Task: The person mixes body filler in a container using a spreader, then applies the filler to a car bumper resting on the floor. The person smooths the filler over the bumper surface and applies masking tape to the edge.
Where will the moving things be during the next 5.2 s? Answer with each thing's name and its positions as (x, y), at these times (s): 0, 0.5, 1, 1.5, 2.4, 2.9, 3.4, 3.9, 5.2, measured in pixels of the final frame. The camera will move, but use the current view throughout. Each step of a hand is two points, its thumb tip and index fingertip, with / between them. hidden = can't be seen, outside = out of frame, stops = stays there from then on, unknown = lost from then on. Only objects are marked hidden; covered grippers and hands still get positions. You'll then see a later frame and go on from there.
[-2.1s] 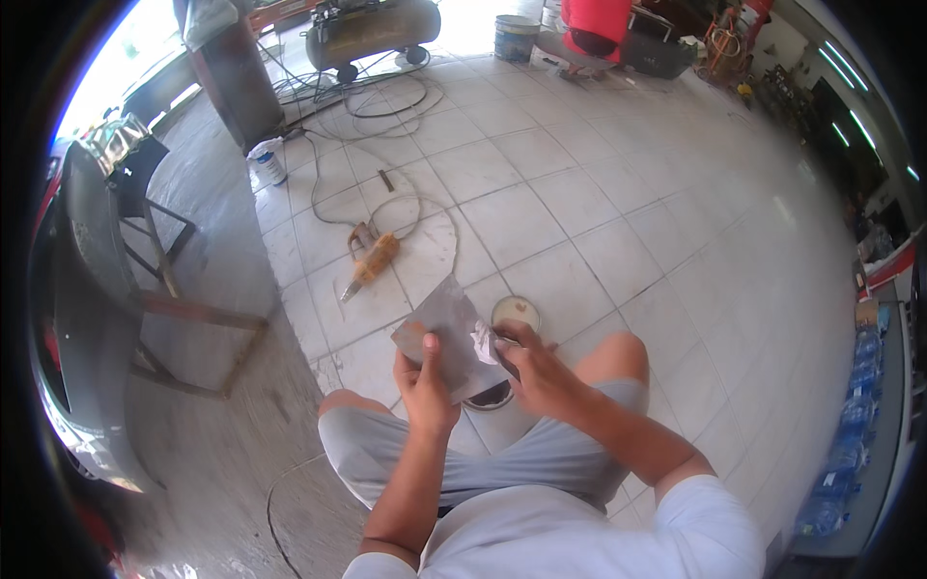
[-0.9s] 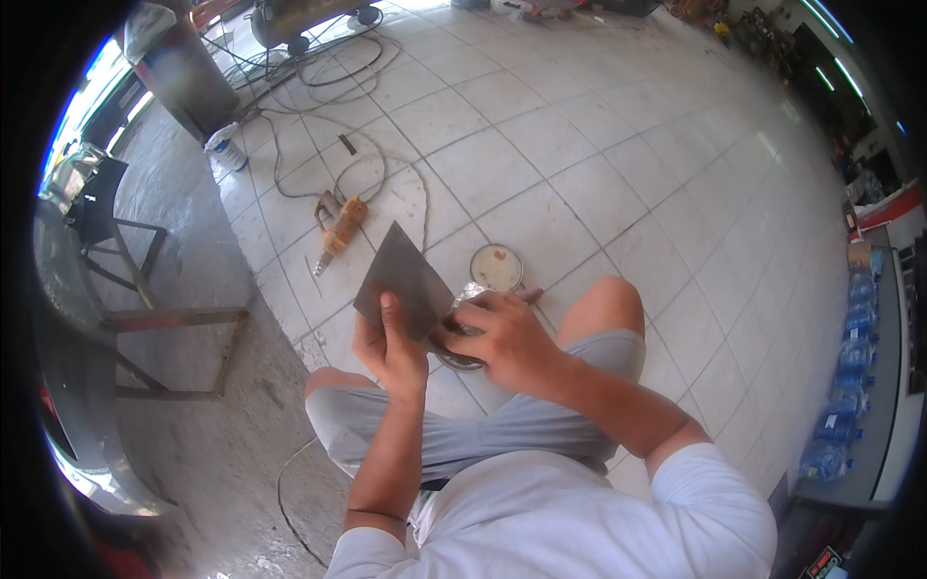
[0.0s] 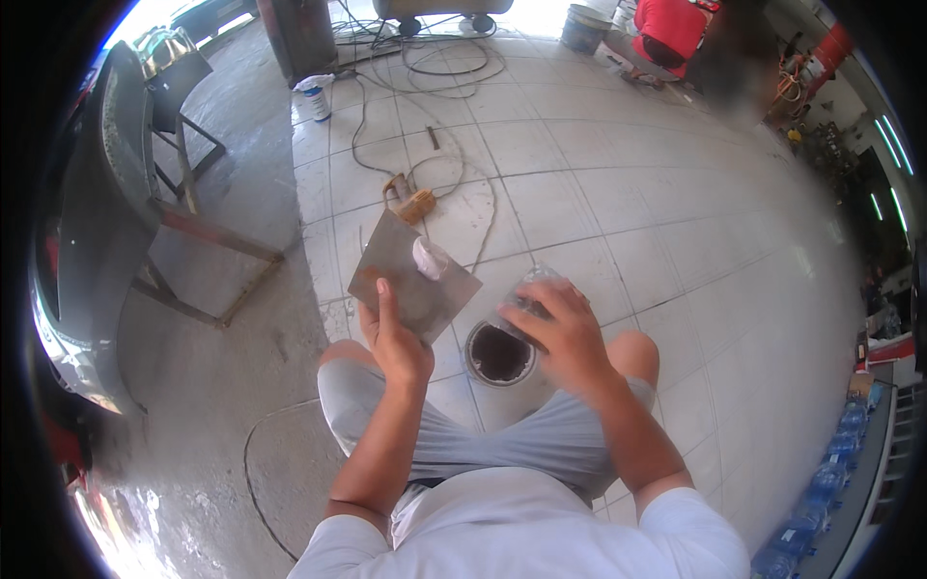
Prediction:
rust-stained metal mixing spreader: (411, 278) (439, 281) (420, 265) (463, 291) (477, 299) (419, 273) (448, 293) (449, 285) (474, 303)
shiny metal spreader with black grip: (527, 305) (518, 279) (475, 342) (533, 323) (520, 286) (507, 333) (533, 298) (509, 323) (512, 315)
left hand: (377, 284)/(376, 267) (428, 290)/(421, 276) (406, 278)/(399, 266) (441, 287)/(433, 277) (466, 306)/(463, 283) (396, 274)/(389, 257) (429, 295)/(424, 279) (436, 290)/(428, 271) (465, 318)/(461, 297)
right hand: (532, 339)/(505, 312) (533, 306)/(499, 270) (495, 349)/(465, 323) (532, 346)/(518, 303) (524, 313)/(497, 290) (521, 368)/(485, 350) (539, 326)/(505, 311) (511, 357)/(474, 339) (523, 344)/(491, 323)

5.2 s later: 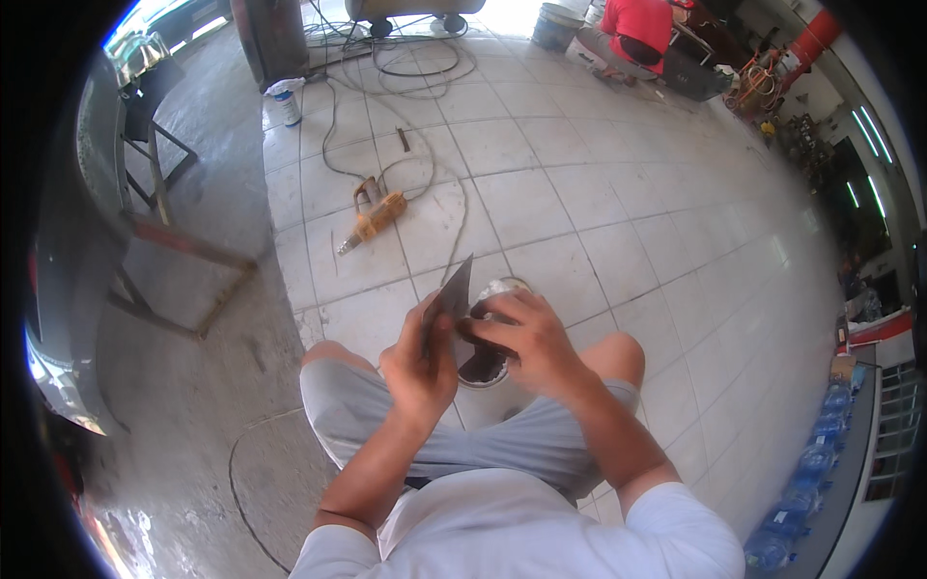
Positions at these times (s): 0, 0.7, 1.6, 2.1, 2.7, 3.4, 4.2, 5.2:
rust-stained metal mixing spreader: (450, 305) (447, 333) (453, 312) (435, 287) (375, 315) (367, 252) (430, 252) (450, 290)
shiny metal spreader with black grip: (490, 316) (489, 355) (513, 347) (525, 344) (521, 384) (531, 262) (510, 271) (489, 307)
left hand: (442, 321)/(437, 299) (422, 321)/(419, 304) (423, 306)/(419, 289) (420, 285)/(401, 262) (355, 305)/(363, 289) (334, 256)/(323, 237) (423, 262)/(404, 235) (444, 310)/(436, 282)
right hand: (501, 345)/(468, 324) (509, 373)/(489, 340) (511, 381)/(494, 344) (529, 327)/(495, 340) (516, 379)/(512, 381) (551, 264)/(554, 253) (489, 331)/(454, 316) (507, 347)/(468, 330)

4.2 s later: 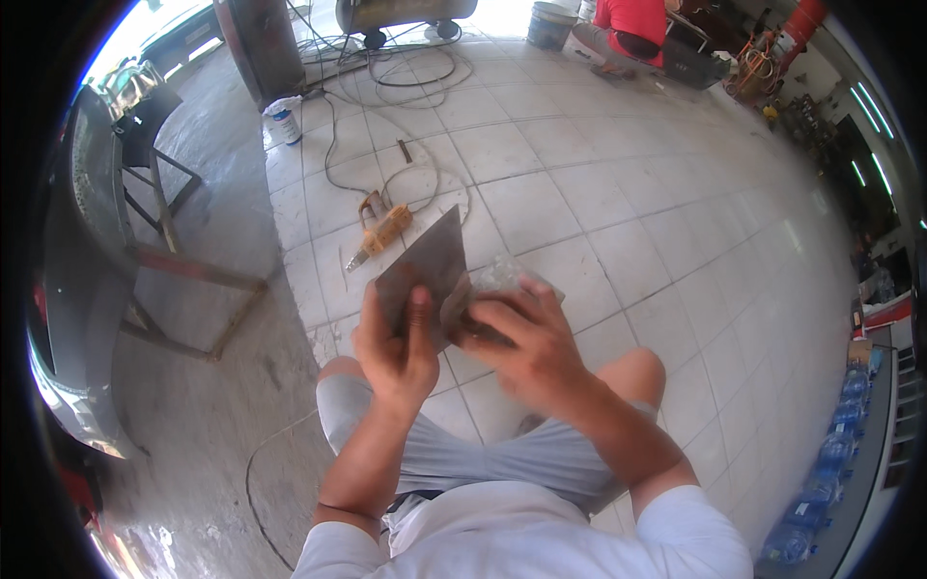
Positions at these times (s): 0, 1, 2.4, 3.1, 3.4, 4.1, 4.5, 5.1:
rust-stained metal mixing spreader: (427, 278) (451, 313) (446, 318) (408, 339) (412, 310) (414, 284) (421, 283) (425, 291)
shiny metal spreader with black grip: (503, 301) (463, 344) (548, 285) (406, 251) stops
red hardener tube: (545, 341) (545, 341) (545, 341) (526, 351) (505, 281) (478, 256) (473, 265) (474, 276)
left hand: (420, 289)/(400, 262) (446, 333)/(436, 306) (415, 322)/(436, 306) (385, 331)/(402, 321) (389, 303)/(406, 298) (388, 276)/(397, 274) (399, 275)/(407, 276) (407, 280)/(416, 282)
right hand: (493, 351)/(456, 339) (513, 365)/(472, 351) (513, 301)/(524, 275) (538, 360)/(534, 347) (503, 287)/(505, 287) (468, 261)/(463, 258) (464, 265)/(460, 270) (464, 264)/(456, 271)

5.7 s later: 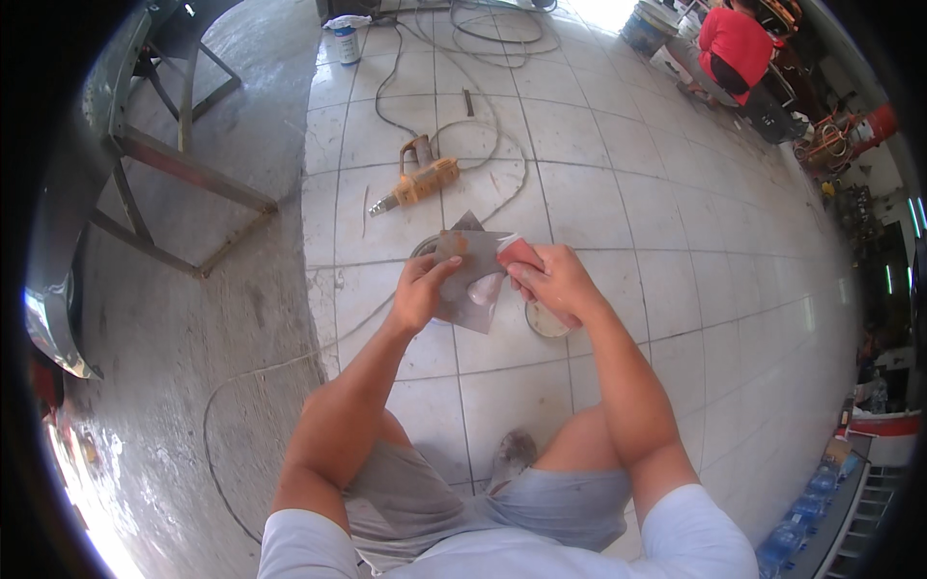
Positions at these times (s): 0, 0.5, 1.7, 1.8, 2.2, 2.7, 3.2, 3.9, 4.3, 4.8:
rust-stained metal mixing spreader: (468, 278) (473, 287) (550, 203) hidden hidden hidden hidden hidden hidden hidden
shiny metal spreader with black grip: (469, 223) (469, 223) (761, 140) hidden hidden hidden hidden hidden hidden hidden
left hand: (454, 257)/(463, 267) (462, 267)/(469, 272) (401, 155)/(458, 181) unknown
right hand: (511, 268)/(508, 271) (512, 269)/(509, 279) (652, 184)/(652, 181) unknown

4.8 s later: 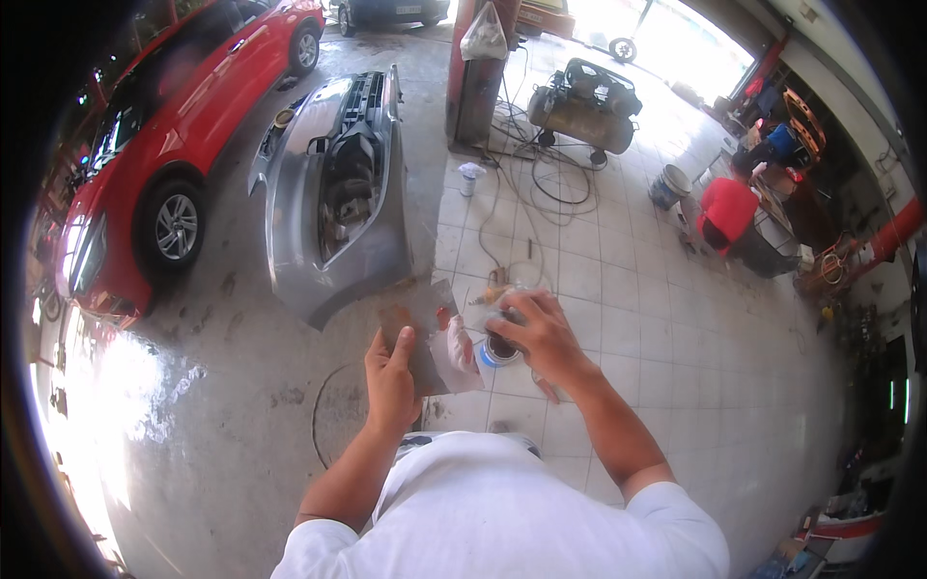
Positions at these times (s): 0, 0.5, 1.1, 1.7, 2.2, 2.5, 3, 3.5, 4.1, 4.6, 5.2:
rust-stained metal mixing spreader: (430, 340) (394, 309) (375, 312) (408, 332) (422, 327) (378, 313) (399, 323) (419, 327) (362, 295) (431, 367) (391, 329)
shiny metal spreader with black grip: (508, 321) (474, 371) (461, 371) (484, 370) (459, 348) (453, 377) (454, 364) (471, 340) (438, 379) (487, 326) (460, 370)
left hand: (408, 327)/(411, 312) (383, 315)/(381, 299) (351, 315)/(353, 297) (380, 332)/(388, 316) (413, 336)/(412, 317) (356, 308)/(358, 291) (384, 328)/(382, 312) (402, 332)/(403, 310) (347, 309)/(342, 291) (414, 367)/(413, 351) (363, 317)/(369, 306)
right hand: (523, 338)/(493, 324) (485, 387)/(452, 378) (474, 391)/(439, 384) (472, 391)/(468, 353) (473, 374)/(436, 360) (458, 391)/(429, 384) (472, 393)/(425, 388) (486, 364)/(442, 351) (461, 399)/(415, 391) (504, 346)/(472, 336) (460, 390)/(441, 370)

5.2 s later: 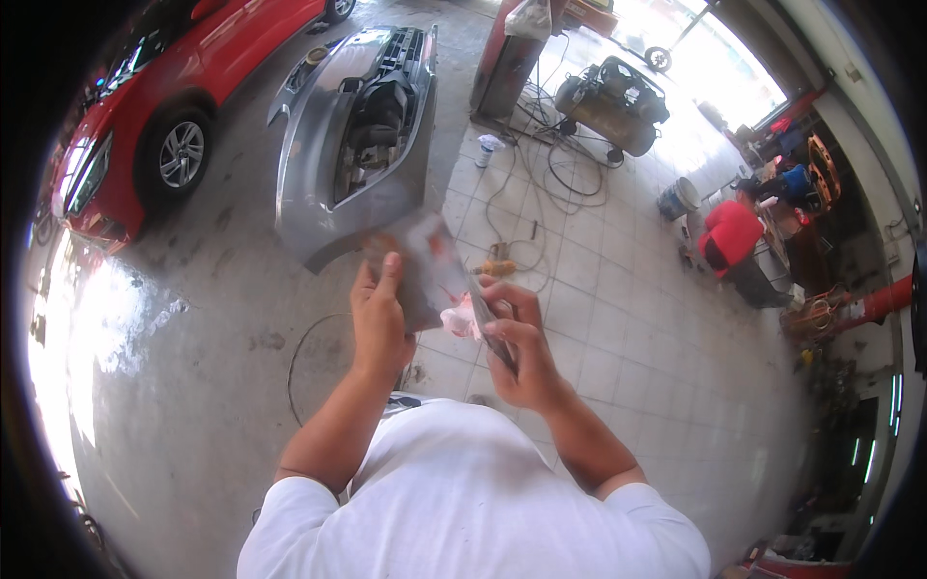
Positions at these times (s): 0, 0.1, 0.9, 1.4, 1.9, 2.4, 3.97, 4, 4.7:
rust-stained metal mixing spreader: (417, 272) (439, 295) (457, 285) (446, 304) (432, 258) (444, 262) (447, 292) (445, 280) (447, 256)
shiny metal spreader with black grip: (490, 324) (489, 302) (480, 319) (492, 309) (485, 321) (478, 305) (492, 326) (485, 325) (484, 302)
left hand: (391, 255)/(397, 245) (410, 271)/(420, 264) (444, 299)/(448, 279) (413, 279)/(420, 271) (417, 262)/(416, 241) (430, 271)/(428, 248) (421, 286)/(422, 269) (423, 282)/(424, 265) (433, 268)/(434, 247)
right hand: (479, 347)/(477, 319) (496, 317)/(473, 284) (487, 344)/(455, 320) (489, 336)/(470, 310) (494, 351)/(460, 337) (486, 331)/(452, 313) (511, 351)/(476, 331) (500, 360)/(462, 343) (488, 331)/(455, 309)

